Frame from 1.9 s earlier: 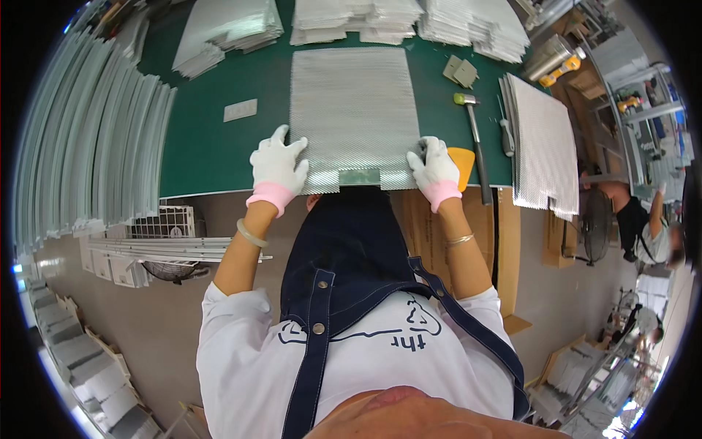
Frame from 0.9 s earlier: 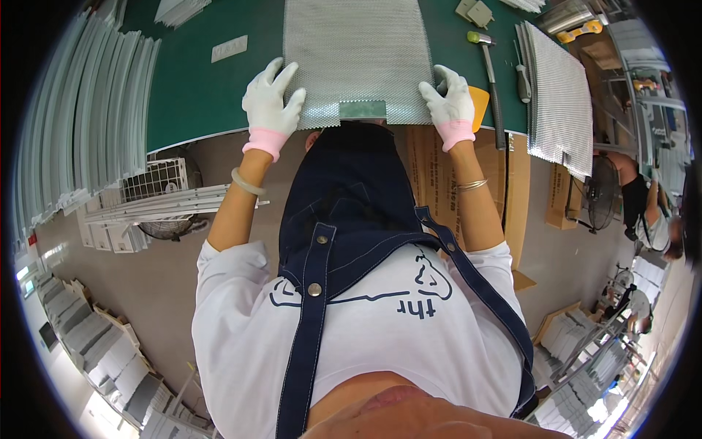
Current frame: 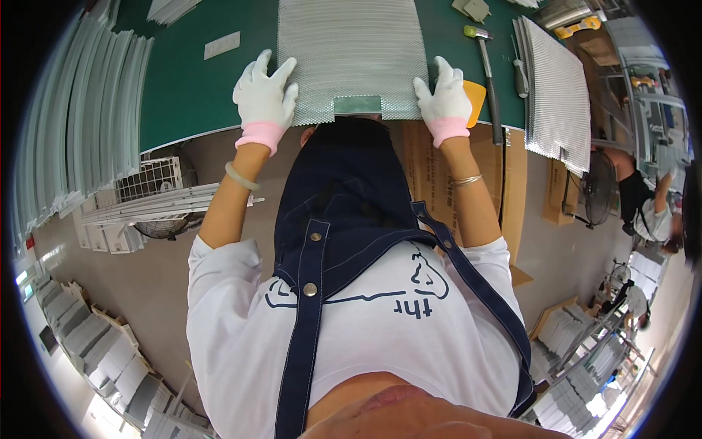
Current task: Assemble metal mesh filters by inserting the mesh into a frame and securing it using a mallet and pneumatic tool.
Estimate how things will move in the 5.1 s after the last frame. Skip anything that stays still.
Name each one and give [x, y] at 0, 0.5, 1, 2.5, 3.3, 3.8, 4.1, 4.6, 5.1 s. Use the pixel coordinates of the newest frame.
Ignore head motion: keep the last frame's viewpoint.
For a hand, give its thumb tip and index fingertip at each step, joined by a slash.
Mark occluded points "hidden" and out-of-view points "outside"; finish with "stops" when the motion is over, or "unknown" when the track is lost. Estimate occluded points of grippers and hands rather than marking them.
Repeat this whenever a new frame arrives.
notched silver mesh stack: [351, 53] [352, 38] [352, 38] [352, 38] [352, 38] [352, 38] hidden hidden hidden
fine notched mesh sheet: outside outside outside outside outside [350, 23] [355, 50] [356, 55] [354, 56]
left hand: [291, 84]/[292, 63] [302, 83]/[299, 77] [314, 84]/[310, 60] outside outside [271, 49]/[258, 36] [294, 78]/[271, 57] [301, 84]/[274, 64] [300, 85]/[274, 62]
right hand: [417, 80]/[432, 66] [417, 73]/[429, 63] outside outside outside [433, 42]/[435, 43] [427, 72]/[433, 56] stops

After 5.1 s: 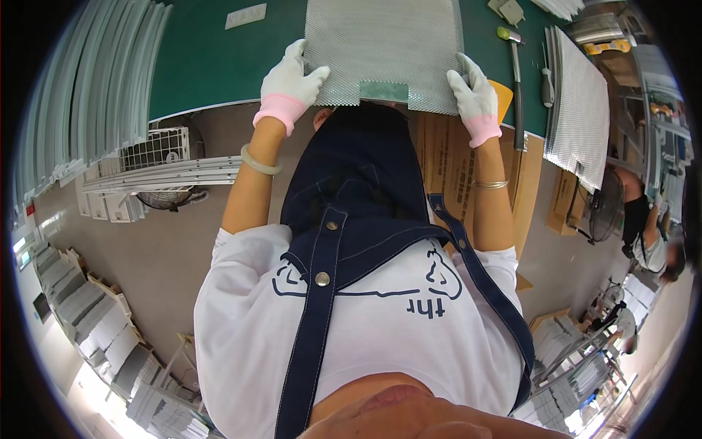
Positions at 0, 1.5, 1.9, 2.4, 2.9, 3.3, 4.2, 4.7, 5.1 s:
fine notched mesh sheet: [383, 44] [383, 40] [383, 42] [386, 29] stops
coarse shiny notched mesh sheet: [580, 108] [580, 108] [580, 108] [580, 108] [580, 108] [580, 108] [585, 101] [526, 77] [472, 49]
left hand: [325, 67]/[300, 41] [322, 70]/[298, 45] [322, 71]/[300, 44] [322, 73]/[300, 55] [311, 74]/[313, 51] [307, 54]/[301, 46] [312, 65]/[301, 53] [330, 62]/[317, 45] [330, 57]/[312, 33]
right hand: [452, 73]/[463, 57] [452, 73]/[461, 60] [450, 76]/[461, 60] [449, 77]/[464, 61] [460, 75]/[482, 66] [587, 160]/[605, 170] [613, 179]/[607, 170] [546, 160]/[538, 156] [536, 137]/[528, 130]

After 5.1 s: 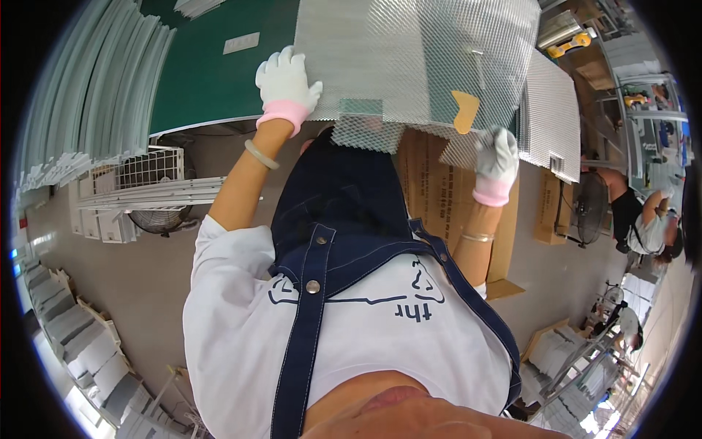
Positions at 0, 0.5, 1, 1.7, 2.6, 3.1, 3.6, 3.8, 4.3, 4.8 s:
coarse shiny notched mesh sheet: [439, 64] [363, 61] [362, 70] [359, 74] [359, 53] [359, 53] [360, 53] [366, 51] [364, 51] [355, 63]
gray-green plastic latch: [474, 28] [474, 28] [474, 28] [474, 28] [474, 28] [474, 28] [474, 28] [474, 28] [481, 32] [359, 158]
left hand: [314, 80]/[298, 58] [300, 80]/[286, 63] [307, 83]/[288, 67] [306, 87]/[287, 68] [306, 87]/[307, 69] [327, 128]/[329, 132] [317, 112]/[326, 122] [321, 112]/[329, 121] [324, 112]/[332, 117] [322, 117]/[327, 124]
right hand: [504, 134]/[497, 128] [432, 80]/[446, 69] [422, 84]/[437, 72] [416, 88]/[432, 75] [414, 86]/[435, 74] [393, 102]/[400, 94] [424, 60]/[428, 53] [458, 34]/[487, 19] [473, 32]/[483, 22] [369, 151]/[361, 151]

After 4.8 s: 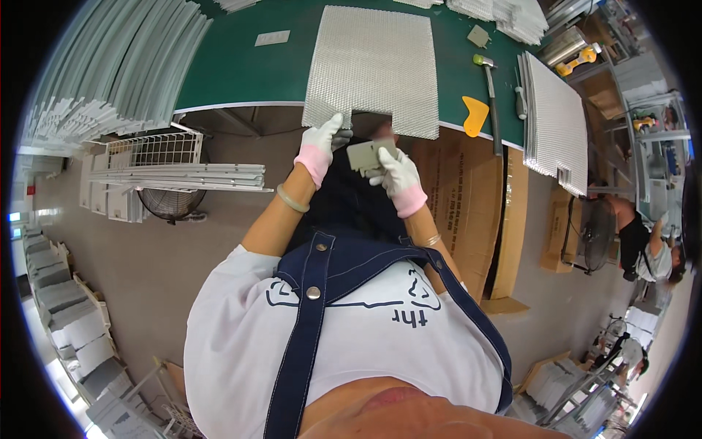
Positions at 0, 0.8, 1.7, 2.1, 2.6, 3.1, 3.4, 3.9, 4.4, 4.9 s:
gray-green plastic latch: [370, 155] [370, 137] [371, 137] [371, 139] [368, 142] [368, 134] [368, 135] [369, 132] stops
left hand: [338, 115]/[343, 123] [343, 121]/[346, 130] [350, 129]/[356, 136] [352, 137]/[354, 146] [347, 138]/[348, 149] [348, 131]/[354, 135] [336, 118]/[344, 121] [338, 121]/[345, 125] [364, 130]/[371, 127] [365, 128]/[369, 127]
right hand: [380, 148]/[372, 149] [379, 134]/[376, 133] [382, 136]/[376, 134] [404, 132]/[394, 138] [400, 132]/[401, 141] [399, 134]/[394, 144] [395, 136]/[382, 139] [385, 132]/[374, 136] [398, 131]/[394, 143] [397, 136]/[391, 145]

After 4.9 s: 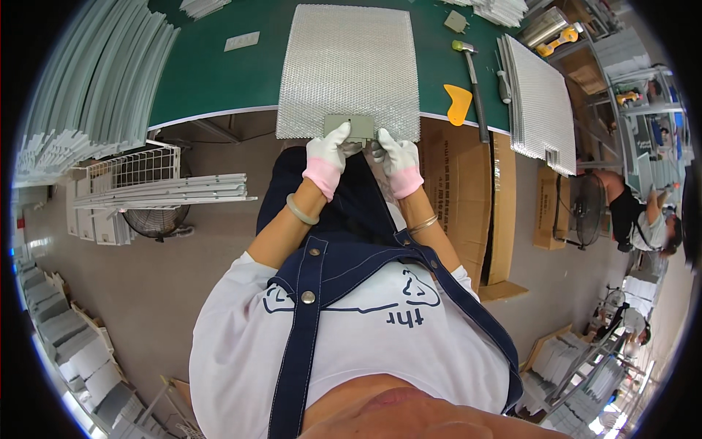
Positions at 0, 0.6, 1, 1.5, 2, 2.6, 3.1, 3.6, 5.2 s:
coarse shiny notched mesh sheet: [350, 68] [330, 84] [321, 80] [322, 82] [325, 78] [336, 69] [351, 63] [351, 58] [350, 55]
gray-green plastic latch: [349, 126] [321, 140] [320, 138] [322, 135] [329, 135] [344, 125] [348, 120] [349, 108] hidden
left hand: [346, 125]/[350, 123] [313, 130]/[317, 125] [316, 128]/[315, 121] [313, 126]/[318, 119] [324, 126]/[328, 119] [338, 119]/[344, 115] [302, 102]/[298, 93] [303, 59]/[285, 52] [352, 140]/[333, 123]
right hand: [380, 131]/[375, 140] [351, 172]/[339, 172] [308, 116]/[292, 93] [312, 110]/[296, 89] [318, 111]/[298, 91] [330, 106]/[307, 87] [409, 65]/[420, 59] [403, 64]/[414, 65] [254, 170]/[238, 138]

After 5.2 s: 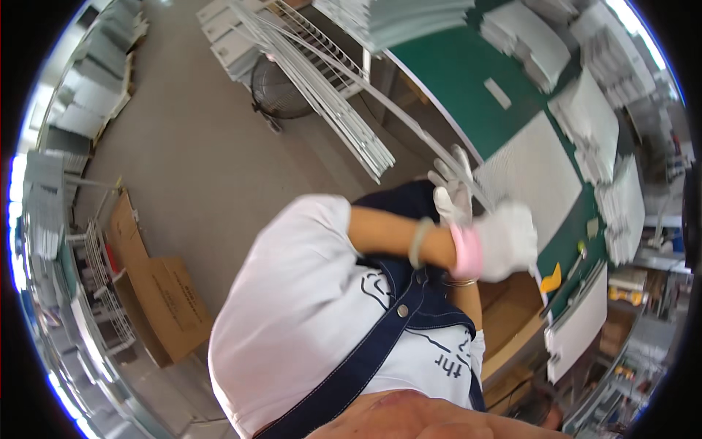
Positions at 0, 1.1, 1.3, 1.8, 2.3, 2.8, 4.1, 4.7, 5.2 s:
bendable aluminum frame strip: [389, 106] [425, 290] [414, 279] [476, 307] [462, 312] [461, 310] [462, 302] [470, 307] [473, 308]
left hand: [509, 239]/[512, 219] [481, 122]/[475, 104] [497, 168]/[495, 158] [437, 191]/[439, 186] [495, 225]/[497, 209] [522, 238]/[518, 242] [521, 246]/[521, 254] [457, 155]/[455, 155] [464, 162]/[468, 166]
right hand: [447, 183]/[458, 153] [561, 260]/[551, 246] [549, 256]/[541, 246] [578, 233]/[572, 228] [534, 265]/[533, 251] [519, 270]/[519, 258] [526, 248]/[521, 246] stops

